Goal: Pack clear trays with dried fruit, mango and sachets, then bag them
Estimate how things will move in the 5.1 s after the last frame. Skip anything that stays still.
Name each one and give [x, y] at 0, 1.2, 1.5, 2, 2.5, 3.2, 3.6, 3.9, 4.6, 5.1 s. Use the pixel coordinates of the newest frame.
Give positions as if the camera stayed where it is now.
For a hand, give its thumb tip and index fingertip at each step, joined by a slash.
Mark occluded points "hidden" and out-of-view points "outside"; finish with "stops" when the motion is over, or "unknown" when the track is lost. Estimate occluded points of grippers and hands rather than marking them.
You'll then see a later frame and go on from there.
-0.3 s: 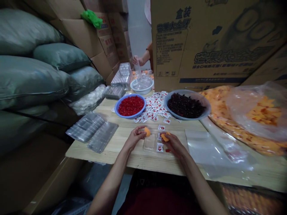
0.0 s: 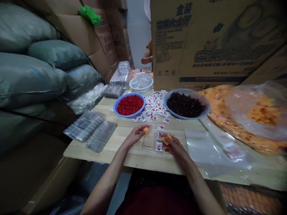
clear plastic lid: hidden hidden hidden hidden [101, 136] [99, 135] [161, 143] [159, 145] [158, 142] [160, 141]
orange mango slice: [146, 130] [152, 133] [150, 134] [149, 137] stops
orange mango slice: [167, 139] [158, 138] [150, 139] [150, 142] stops
left hand: [147, 132]/[149, 127] [153, 136]/[152, 131] [146, 140]/[150, 136] [162, 146]/[164, 134] [111, 133]/[109, 133] [111, 125]/[111, 125] [146, 154]/[142, 155] [146, 145]/[141, 139] [150, 141]/[148, 131] [153, 143]/[150, 132]
right hand: [164, 138]/[161, 136] [157, 140]/[153, 137] [152, 143]/[148, 139] [159, 132]/[153, 133] [154, 136]/[152, 131] [153, 146]/[151, 142] [172, 144]/[172, 137] [172, 144]/[175, 138] [172, 143]/[173, 135] [194, 152]/[196, 148]

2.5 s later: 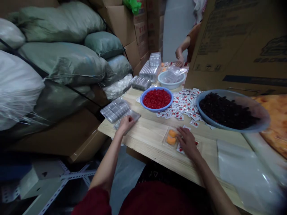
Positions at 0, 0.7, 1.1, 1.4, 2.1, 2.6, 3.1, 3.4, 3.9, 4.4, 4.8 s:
clear compartment tray: [181, 142] [181, 142] [181, 142] [181, 142] [181, 142] [181, 142] [182, 143] [181, 143] [181, 146] [175, 144] [174, 144]
clear plastic lid: [127, 121] [127, 120] [191, 146] [183, 146] [183, 144] [185, 143] [182, 143] [181, 143] [181, 146] [175, 143] [174, 144]
orange mango slice: [172, 133] [172, 133] [172, 133] [172, 133] [172, 133] [172, 133] [172, 135] [172, 135] [170, 139] [163, 140] [162, 140]
orange mango slice: [171, 140] [171, 140] [171, 140] [171, 140] [171, 140] [171, 140] [170, 141] [171, 142] [171, 148] [165, 149] [165, 149]
white and red sachet: [185, 139] [185, 139] [185, 139] [185, 139] [185, 139] [185, 139] [183, 138] [182, 138] [182, 141] [174, 138] [173, 138]
white and red sachet: [181, 148] [181, 148] [181, 148] [181, 148] [181, 148] [181, 148] [180, 149] [180, 148] [181, 153] [176, 151] [175, 150]
left hand: [135, 121]/[133, 121] [137, 114]/[138, 114] [172, 152]/[167, 151] [168, 142]/[164, 135] [173, 140]/[172, 129] [177, 143]/[176, 131] [171, 135]/[164, 127] [173, 139]/[168, 131] [177, 147]/[175, 140] [169, 147]/[168, 140] [168, 147]/[167, 140]
right hand: [179, 136]/[176, 130] [177, 146]/[175, 141] [204, 151]/[203, 144] [199, 150]/[203, 145] [198, 149]/[202, 141] [228, 170]/[231, 165] [230, 165]/[233, 164] [194, 150]/[199, 141] [197, 151]/[198, 144] [243, 182]/[238, 181] [237, 178]/[239, 180]

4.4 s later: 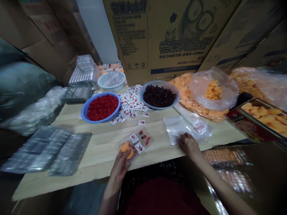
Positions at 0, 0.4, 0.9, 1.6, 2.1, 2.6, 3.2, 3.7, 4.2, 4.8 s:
clear compartment tray: [136, 143] [136, 144] [148, 140] [161, 141] [166, 142] [169, 139] [179, 135] [180, 135] [178, 138] [175, 149]
clear plastic lid: [136, 143] [136, 143] [149, 139] [162, 141] [166, 141] [169, 139] [180, 135] [181, 134] [180, 138] [177, 149]
clear plastic bag: [179, 128] [179, 128] [179, 129] [179, 130] [178, 132] [179, 132] [184, 135] [182, 135] [179, 141] [180, 151]
orange mango slice: [124, 147] [124, 147] [136, 142] [151, 142] [156, 141] [158, 140] [169, 138] [170, 137] [168, 138] hidden
orange mango slice: [130, 154] [130, 154] [142, 149] [155, 150] [161, 150] [164, 148] [174, 145] hidden hidden hidden
white and red sachet: [134, 138] [133, 138] [145, 134] [160, 136] [166, 136] [167, 134] hidden hidden hidden hidden
white and red sachet: [140, 148] [140, 148] [152, 145] [166, 148] [170, 148] [172, 146] hidden hidden hidden hidden
left hand: [131, 150]/[129, 143] [131, 151]/[129, 144] [143, 146]/[141, 140] [159, 146]/[156, 140] [164, 145]/[161, 139] [166, 142]/[162, 138] [174, 145]/[174, 139] [170, 146]/[167, 146] [166, 147]/[158, 138] [169, 146]/[170, 135]
right hand: [183, 139]/[181, 141] [180, 139]/[181, 140] [173, 134]/[178, 137] [176, 133]/[177, 134] [177, 130]/[176, 130] [175, 134]/[173, 133] [179, 146]/[177, 148] [170, 152]/[168, 149] [181, 157]/[175, 141] [189, 159]/[179, 145]

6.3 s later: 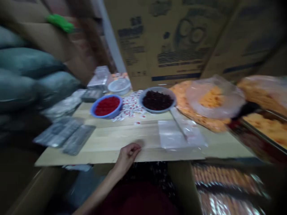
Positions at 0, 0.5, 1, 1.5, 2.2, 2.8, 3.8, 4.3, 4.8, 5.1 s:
clear compartment tray: hidden [56, 130] [57, 131] [52, 129] [133, 139] [132, 136] stops
left hand: [139, 148]/[140, 148] [57, 131]/[56, 131] [61, 131]/[59, 135] [44, 126]/[46, 127] [106, 132]/[106, 138] [109, 109]/[110, 108] [140, 129]/[142, 130] [128, 124]/[131, 124] [107, 108]/[107, 107] [111, 112]/[111, 112]

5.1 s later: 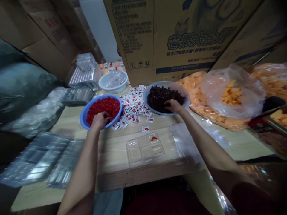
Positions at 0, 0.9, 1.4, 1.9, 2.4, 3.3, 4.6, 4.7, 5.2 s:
dark dried fruit piece: hidden [162, 108] [156, 145] stops
red dried fruit piece: hidden hidden hidden hidden hidden hidden [139, 130] [157, 150] [157, 152]
left hand: [110, 118]/[110, 118] [110, 118]/[109, 118] [108, 116]/[108, 116] [108, 116]/[107, 115] [106, 116]/[107, 114] [148, 143]/[151, 141] [135, 134]/[135, 133] [154, 151]/[155, 151] [151, 146]/[153, 145]
right hand: [166, 108]/[164, 105] [163, 111]/[162, 110] [155, 135]/[154, 135] [156, 140]/[155, 140] [171, 120]/[168, 119] [165, 109]/[164, 110] [170, 143]/[167, 142] [168, 152]/[164, 149] [165, 157]/[159, 154]

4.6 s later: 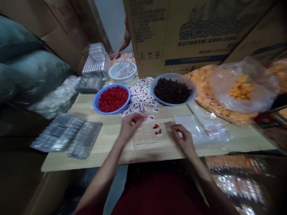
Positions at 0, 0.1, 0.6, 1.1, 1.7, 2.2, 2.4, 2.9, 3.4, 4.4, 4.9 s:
orange mango slice: hidden hidden hidden hidden hidden hidden hidden hidden [250, 85] [138, 133] [139, 134]
white and red sachet: hidden hidden hidden [146, 114] [149, 129] stops
white and red sachet: hidden hidden hidden [154, 110] [160, 125] [150, 139] stops
red dried fruit piece: [145, 117] [160, 136] [160, 137] [160, 136] [160, 136] [160, 136] [160, 136] [160, 136] [160, 136] hidden hidden
left hand: [142, 118]/[142, 118] [158, 134]/[159, 134] [156, 130]/[158, 130] [148, 117]/[148, 115] [149, 126]/[149, 124] [150, 135]/[150, 137] [152, 135]/[153, 135] [147, 135]/[149, 130] [143, 135]/[145, 131] [136, 133]/[135, 133] [138, 135]/[138, 132]
right hand: [173, 128]/[170, 127] [170, 136]/[167, 134] [168, 140]/[162, 137] [156, 112]/[153, 110] [161, 126]/[159, 125] [161, 132]/[160, 130] [175, 136]/[171, 134] [249, 75]/[248, 78] [243, 80]/[247, 84] [147, 141]/[144, 137] [149, 138]/[146, 135]

